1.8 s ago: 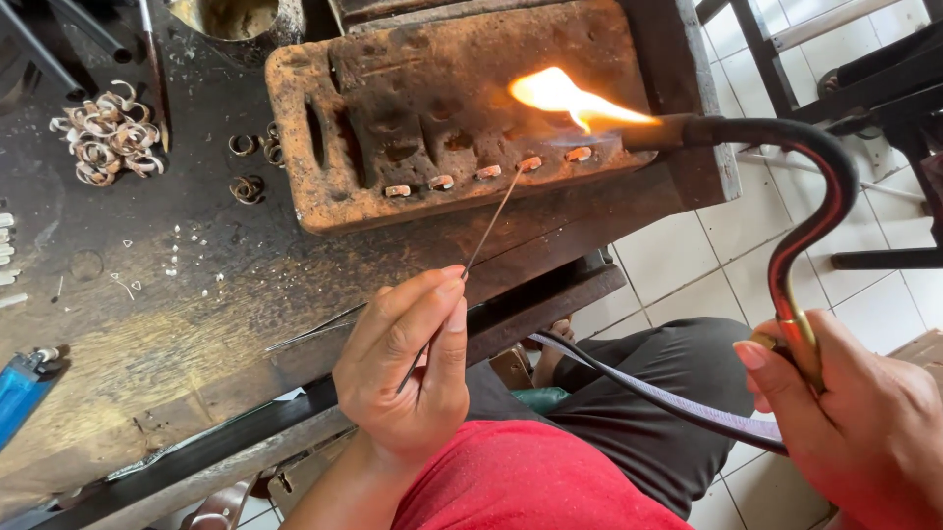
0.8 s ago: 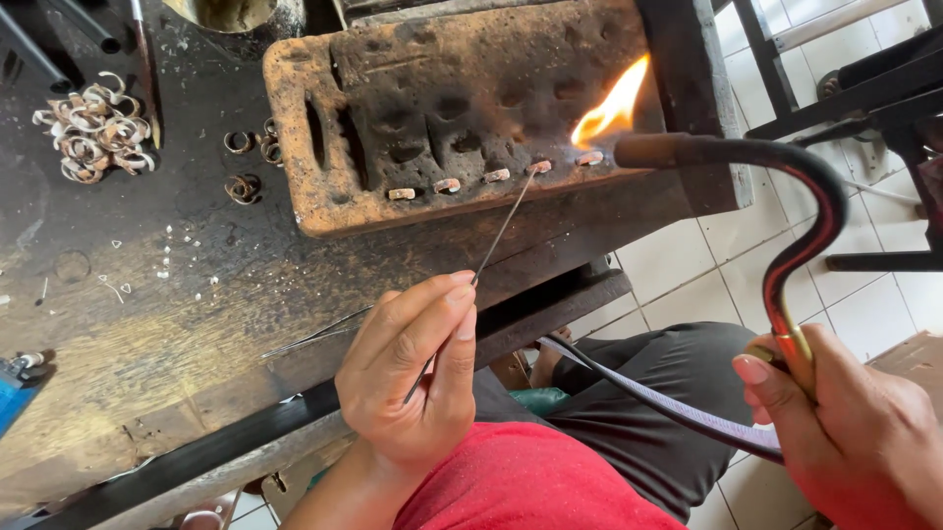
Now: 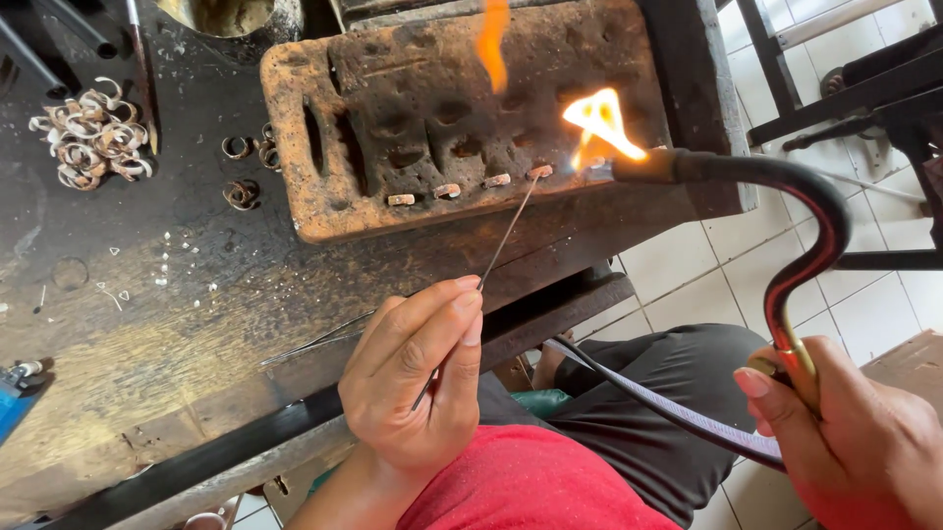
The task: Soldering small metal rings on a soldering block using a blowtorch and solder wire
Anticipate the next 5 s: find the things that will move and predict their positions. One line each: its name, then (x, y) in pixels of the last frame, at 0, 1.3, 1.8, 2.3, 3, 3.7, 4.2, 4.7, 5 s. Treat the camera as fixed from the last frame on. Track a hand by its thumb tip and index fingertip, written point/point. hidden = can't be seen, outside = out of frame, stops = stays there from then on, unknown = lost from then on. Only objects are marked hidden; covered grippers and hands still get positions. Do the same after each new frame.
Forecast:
gooseneck blowtorch with brass handle: (825, 247) (815, 248) (822, 245) (870, 235) (899, 228) (824, 218) (803, 236) (857, 230) (815, 239)
right hand: (756, 380)/(763, 387) (756, 376)/(772, 396) (758, 375)/(763, 388) (771, 368)/(773, 387) (796, 369)/(796, 393) (787, 372)/(800, 387) (774, 376)/(782, 395) (786, 367)/(785, 386) (768, 371)/(776, 390)

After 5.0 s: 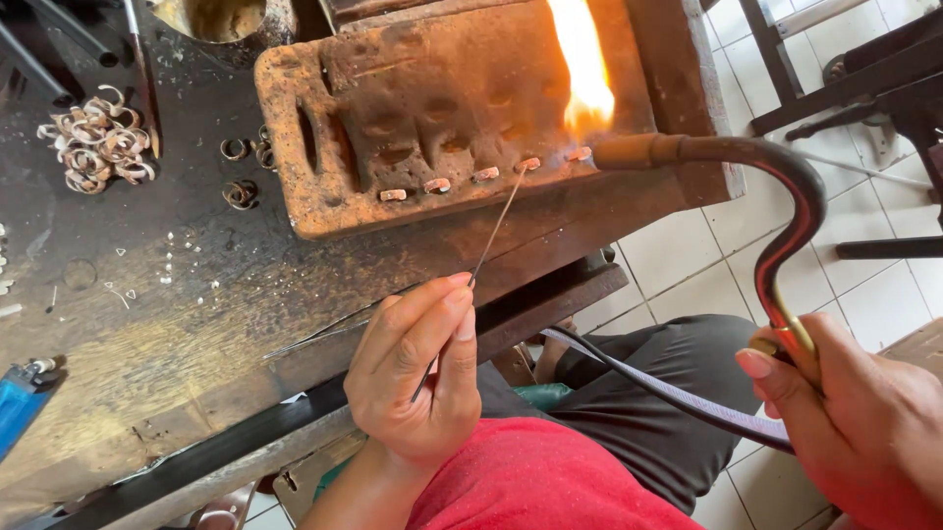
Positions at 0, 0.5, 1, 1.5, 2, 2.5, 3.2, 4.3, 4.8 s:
gooseneck blowtorch with brass handle: (803, 225) (813, 225) (894, 208) (807, 230) (854, 217) (815, 231) (847, 225) (821, 236) (830, 228)
right hand: (759, 357)/(768, 376) (762, 356)/(771, 376) (788, 353)/(788, 367) (763, 364)/(772, 381) (775, 354)/(774, 360) (759, 359)/(765, 374) (761, 365)/(769, 394) (751, 368)/(764, 397) (747, 360)/(754, 385)

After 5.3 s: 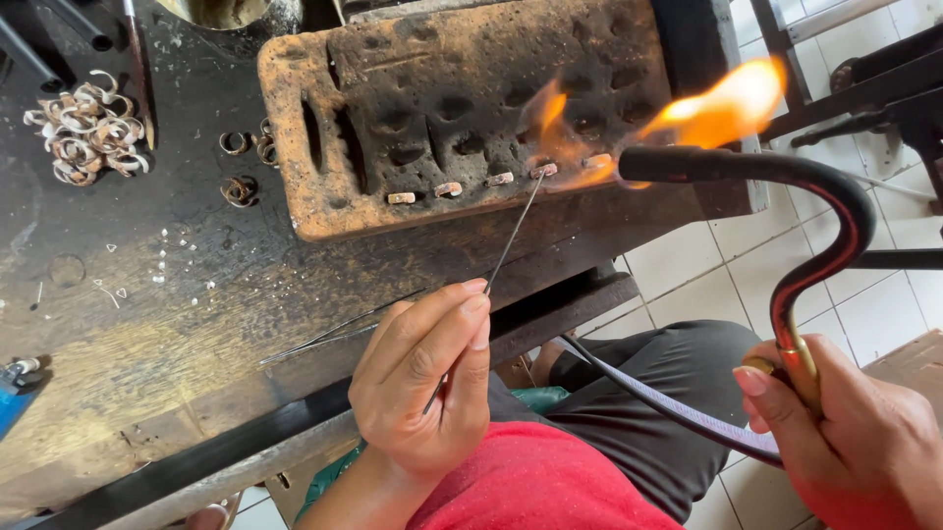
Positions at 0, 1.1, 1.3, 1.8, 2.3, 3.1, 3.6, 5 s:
right hand: (758, 375)/(759, 403) (757, 374)/(767, 412) (758, 379)/(772, 414) (755, 380)/(773, 416) (760, 379)/(770, 413) (756, 378)/(774, 412) (760, 378)/(766, 400) (762, 381)/(770, 401)

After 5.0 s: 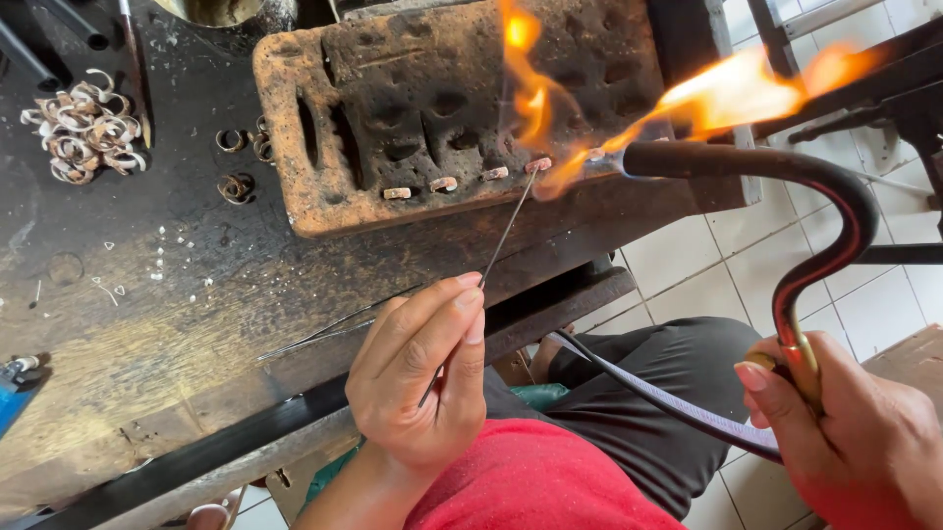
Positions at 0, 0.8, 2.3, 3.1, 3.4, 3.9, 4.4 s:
gooseneck blowtorch with brass handle: (850, 243) (839, 243) outside (880, 246) (869, 250) (897, 245) (865, 251)
thin solder wire: (505, 233) (506, 232) (509, 235) (557, 220) stops
left hand: (473, 319)/(475, 298) (475, 318)/(477, 298) (473, 319)/(476, 302) (523, 306)/(528, 286) stops
right hand: (758, 373)/(766, 393) (753, 377)/(760, 392) (810, 360)/(801, 373) (794, 378)/(797, 391) (788, 377)/(789, 392) (804, 373)/(801, 382) (788, 378)/(795, 394)

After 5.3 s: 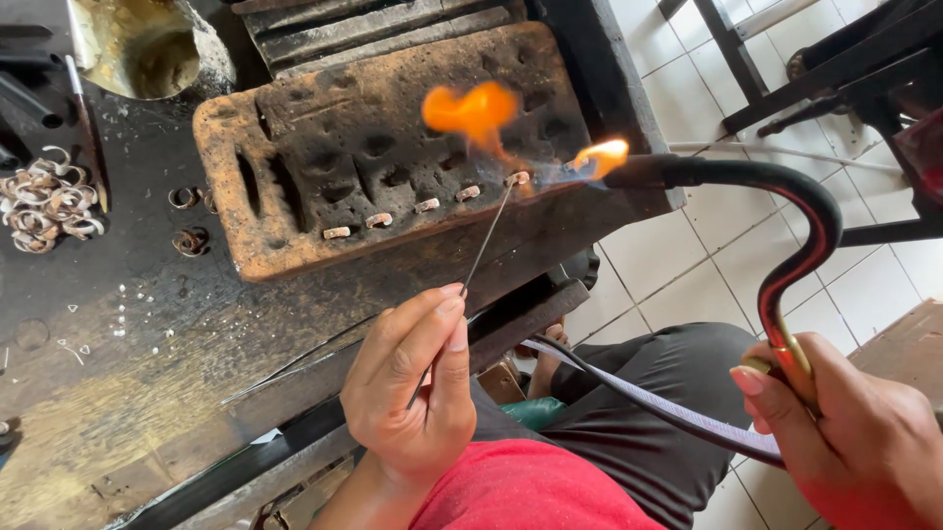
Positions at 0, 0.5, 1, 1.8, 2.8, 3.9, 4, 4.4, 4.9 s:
gooseneck blowtorch with brass handle: (818, 247) (830, 237) (835, 234) (863, 230) (813, 241) (768, 232) (777, 227) (775, 210) (845, 195)
thin solder wire: (485, 243) (489, 239) (487, 242) (486, 242) (486, 239) (473, 254) (472, 247) (480, 249) (452, 222)
left hand: (459, 324)/(460, 308) (463, 322)/(464, 307) (461, 325)/(462, 309) (461, 324)/(457, 306) (459, 325)/(459, 306) (445, 338)/(449, 321) (444, 334)/(448, 317) (445, 341)/(444, 318) (415, 320)/(423, 300)
right hand: (752, 374)/(757, 387) (756, 368)/(756, 389) (759, 369)/(760, 384) (759, 361)/(762, 388) (741, 369)/(747, 383) (726, 380)/(737, 394) (738, 376)/(756, 398) (768, 349)/(776, 366) (792, 378)/(800, 392)

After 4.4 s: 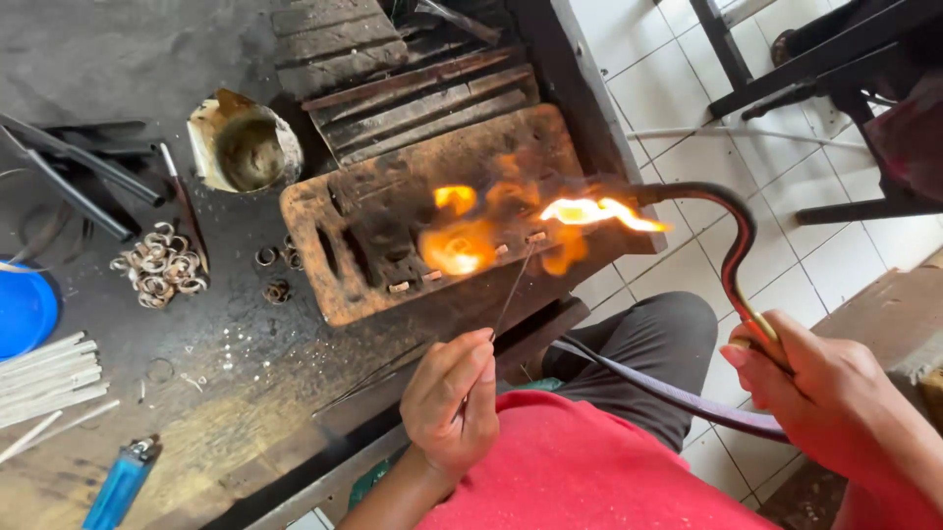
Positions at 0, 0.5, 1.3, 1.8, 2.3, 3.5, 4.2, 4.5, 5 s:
gooseneck blowtorch with brass handle: (743, 241) (791, 240) (758, 242) (780, 247) (773, 253) (801, 242) (808, 248) (785, 256) (777, 272)
left hand: (488, 367)/(488, 351) (470, 357)/(478, 344) (475, 359)/(482, 346) (502, 357)/(503, 344) (503, 359)/(503, 345) (500, 365)/(497, 351) (497, 365)/(497, 350) (496, 367)/(495, 350) (506, 357)/(504, 343)
right hand: (737, 355)/(744, 366) (753, 379)/(760, 389) (741, 361)/(747, 370) (741, 362)/(753, 376) (736, 368)/(748, 384) (739, 360)/(736, 375) (737, 364)/(735, 384) (731, 375)/(747, 397) (729, 384)/(749, 397)

